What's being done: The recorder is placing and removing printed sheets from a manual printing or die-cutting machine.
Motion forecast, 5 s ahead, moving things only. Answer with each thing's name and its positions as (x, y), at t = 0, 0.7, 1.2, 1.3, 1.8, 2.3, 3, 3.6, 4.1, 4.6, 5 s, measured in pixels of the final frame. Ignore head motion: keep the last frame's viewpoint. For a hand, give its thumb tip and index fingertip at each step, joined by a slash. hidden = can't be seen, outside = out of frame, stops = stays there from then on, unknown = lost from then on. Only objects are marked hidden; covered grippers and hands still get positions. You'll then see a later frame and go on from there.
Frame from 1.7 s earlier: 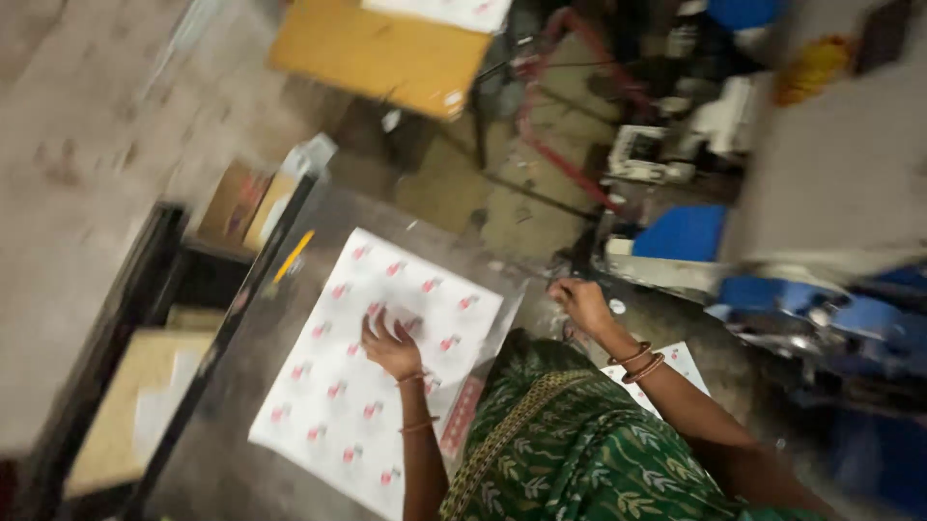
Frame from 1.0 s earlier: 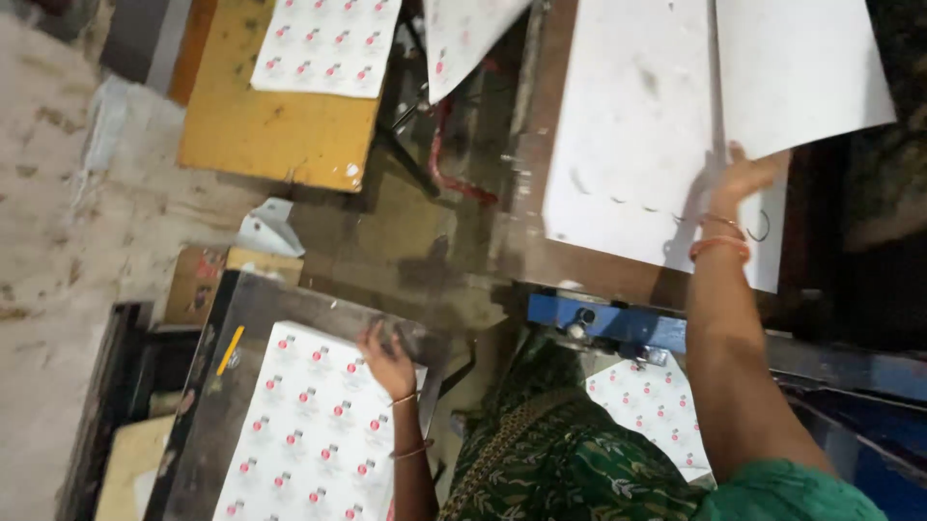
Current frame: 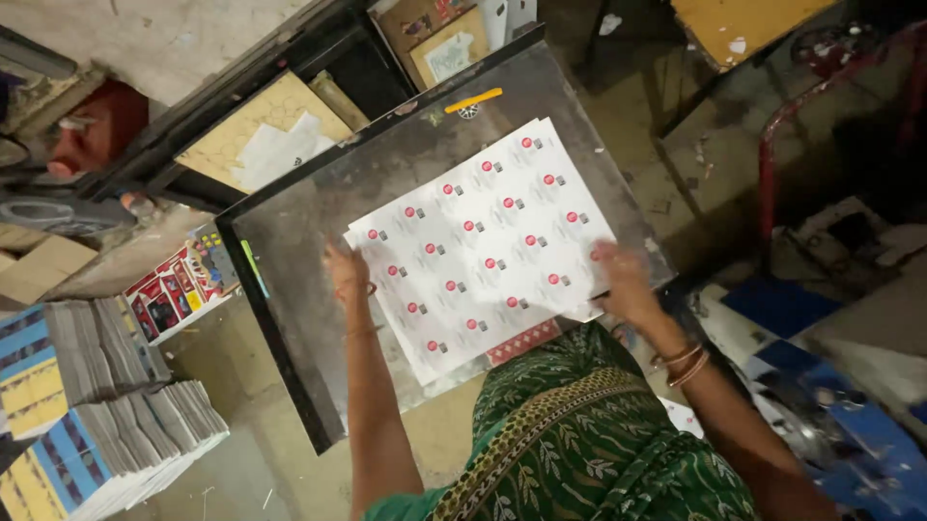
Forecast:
white sheet with red printed labels: (478, 249) (505, 240) (505, 240) (505, 240) (505, 240) hidden hidden hidden hidden hidden hidden
white sheet with red printed labels: outside outside outside outside outside (498, 261) (513, 267) (625, 291) (625, 291) (625, 291) hidden
white sheet with red printed labels: hidden hidden hidden hidden outside outside outside outside outside (535, 242) (484, 269)
left hand: (358, 247)/(336, 243) (482, 210)/(470, 192) (615, 204)/(616, 184) (631, 210)/(632, 188) (640, 213)/(642, 206) (379, 269)/(370, 270) (379, 231)/(362, 220) (585, 224)/(585, 208) (637, 268)/(637, 243) (417, 255)/(408, 251) (366, 253)/(341, 241)
right hand: (596, 303)/(598, 246) (669, 291)/(672, 286) outside outside (664, 275)/(690, 244) (577, 321)/(578, 289) (620, 295)/(641, 257) outside outside (598, 308)/(595, 280) (605, 321)/(611, 260)

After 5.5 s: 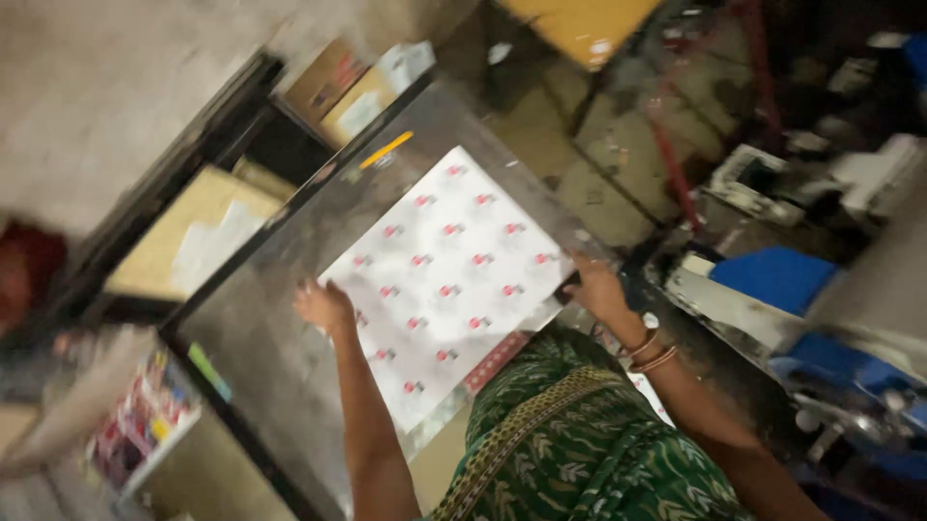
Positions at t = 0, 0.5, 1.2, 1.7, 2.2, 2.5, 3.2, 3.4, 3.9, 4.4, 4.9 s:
white sheet with red printed labels: (442, 278) (560, 274) (560, 274) hidden hidden hidden hidden hidden hidden hidden hidden
white sheet with red printed labels: hidden hidden (718, 152) (460, 292) (469, 292) (472, 291) (546, 267) (546, 267) (546, 267) hidden hidden
white sheet with red printed labels: hidden hidden outside outside outside outside outside outside (577, 195) (448, 282) (472, 286)
left hand: (331, 280)/(310, 275) (537, 231)/(533, 211) (565, 213)/(554, 204) (366, 336)/(358, 336) (340, 294)/(341, 290) (359, 282)/(342, 277) (553, 224)/(546, 210) (578, 242)/(573, 220) (471, 268)/(469, 257) (332, 322)/(297, 322) (345, 282)/(327, 280)
right hand: (567, 290)/(572, 245) outside (610, 264)/(616, 237) (551, 316)/(541, 290) (590, 293)/(595, 252) (599, 295)/(606, 259) outside outside (576, 302)/(566, 274) (567, 297)/(557, 250) (597, 291)/(604, 256)

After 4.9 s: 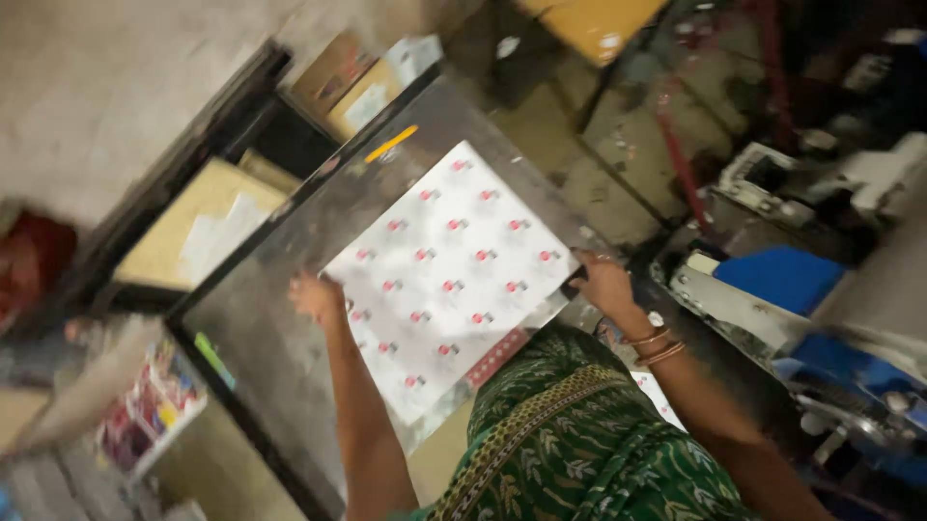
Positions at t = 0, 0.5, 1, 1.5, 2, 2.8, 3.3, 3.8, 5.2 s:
white sheet with red printed labels: (446, 278) (457, 261) (457, 261) (457, 261) hidden hidden hidden hidden hidden
white sheet with red printed labels: hidden hidden outside (526, 209) (456, 284) (456, 286) (456, 286) (456, 286) hidden
white sheet with red printed labels: hidden hidden outside outside hidden hidden outside (685, 177) (471, 281)
left hand: (325, 272)/(307, 269) (528, 223)/(517, 200) (589, 224)/(580, 205) (416, 249)/(405, 253) (329, 306)/(302, 299) (497, 242)/(492, 225) (556, 221)/(550, 206) (551, 236)/(540, 234) (504, 249)/(491, 233)
right hand: (571, 284)/(579, 250) outside/(913, 280) (868, 163)/(918, 156) (598, 265)/(591, 244) (581, 289)/(585, 234) outside/(877, 328) outside (586, 289)/(580, 276) (654, 290)/(654, 283)

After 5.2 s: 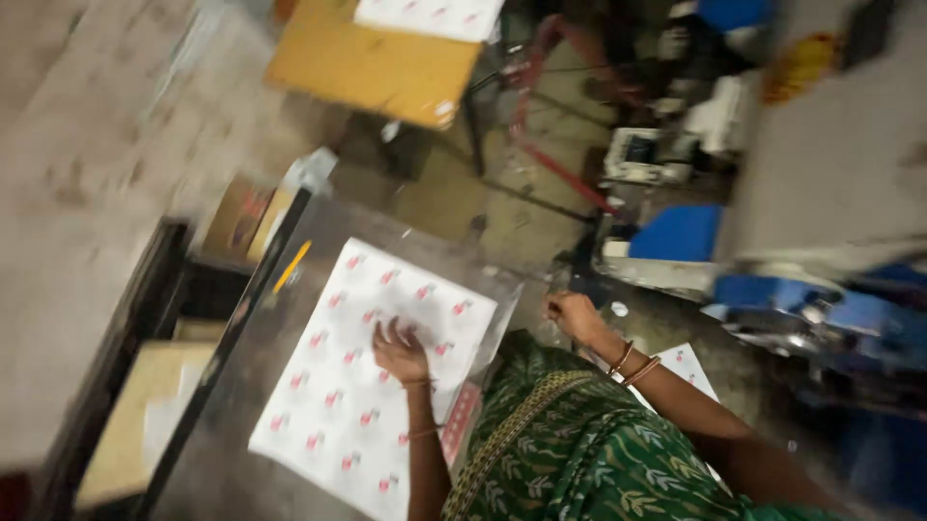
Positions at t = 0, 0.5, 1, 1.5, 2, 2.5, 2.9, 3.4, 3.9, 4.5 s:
white sheet with red printed labels: (698, 71) (698, 71) (529, 172) (393, 381) (404, 375) (392, 375) (392, 375) (392, 375) hidden hidden
white sheet with red printed labels: hidden hidden (705, 61) (705, 61) (705, 61) (705, 61) (705, 61) (717, 150) (399, 372) (415, 367)
left hand: (407, 327)/(390, 318) (459, 281)/(445, 267) (470, 264)/(459, 259) (329, 456)/(322, 463) (299, 433)/(296, 421) (429, 322)/(413, 308) (453, 278)/(438, 267) (537, 287)/(521, 267) (351, 448)/(341, 461) (310, 425)/(306, 412)
right hand: (551, 308)/(549, 303) outside (508, 313)/(503, 289) (491, 366)/(474, 341) (521, 336)/(505, 294) (567, 311)/(562, 304) outside (624, 212)/(634, 211) (504, 357)/(485, 339) (530, 320)/(516, 285)

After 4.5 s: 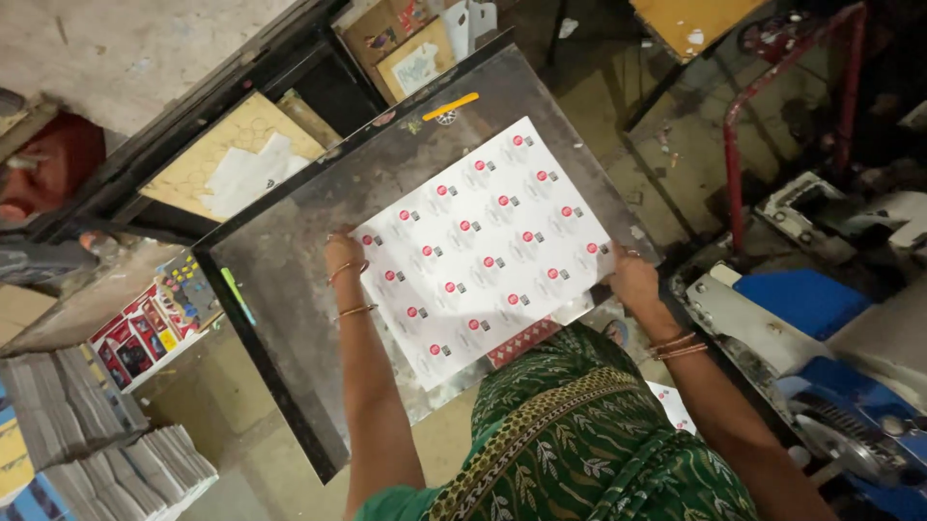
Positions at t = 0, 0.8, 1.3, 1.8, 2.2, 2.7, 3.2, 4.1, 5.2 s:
white sheet with red printed labels: (481, 249) (459, 245) (459, 245) (459, 245) (459, 245) hidden hidden hidden hidden
white sheet with red printed labels: outside outside outside outside outside (475, 242) (449, 248) (490, 254) (490, 254)
left hand: (349, 237)/(351, 224) (577, 222)/(571, 198) (649, 248)/(652, 229) (597, 217)/(592, 200) (715, 269)/(712, 202) (364, 222)/(364, 218) (326, 237)/(310, 220) (565, 247)/(567, 222) (780, 412)/(778, 392)
right hand: (603, 279)/(614, 241) outside (905, 223)/(924, 208) (900, 203)/(915, 200) (775, 201)/(781, 192) (546, 256)/(547, 233) (578, 302)/(567, 235) (530, 272)/(527, 248) (821, 327)/(748, 308)

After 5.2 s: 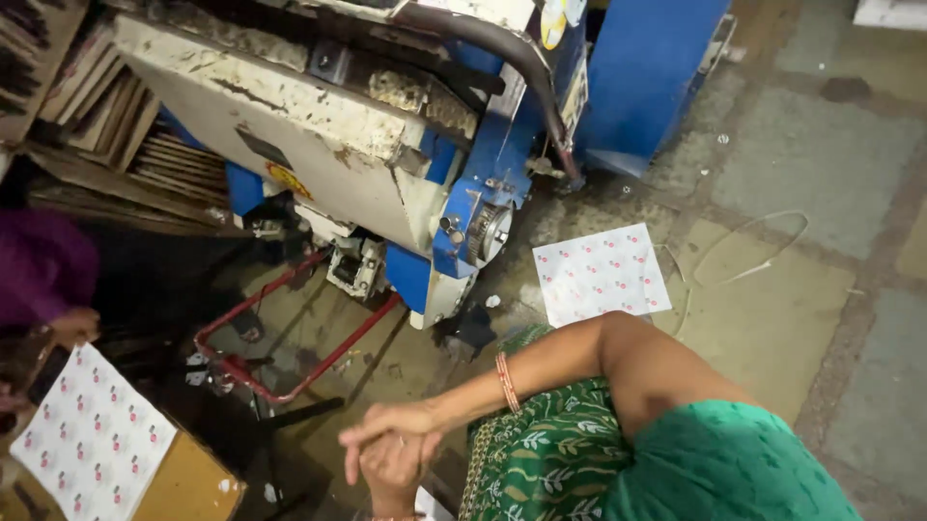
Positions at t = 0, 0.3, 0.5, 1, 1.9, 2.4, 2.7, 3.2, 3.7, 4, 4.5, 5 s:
white sheet with red printed labels: (310, 172) (310, 172) (310, 172) (346, 160) outside outside outside outside outside outside hidden hidden
white sheet with red printed labels: (94, 434) (94, 434) (94, 434) (94, 434) (94, 434) (94, 434) (94, 434) (94, 434) (320, 413) outside outside outside
left hand: (435, 425)/(422, 425) (383, 355)/(383, 349) (357, 384)/(357, 375) (433, 440)/(420, 438) outside outside outside (397, 502)/(383, 506) (399, 477)/(405, 472) outside outside outside
right hand: (350, 443)/(360, 477) (361, 351)/(358, 386) (377, 230)/(372, 217) (358, 237)/(362, 205) (489, 477)/(436, 519) (436, 494)/(398, 496) outside (365, 128)/(380, 53) (428, 483)/(410, 484) (454, 488)/(437, 497) (483, 453)/(425, 464) (474, 445)/(435, 441)

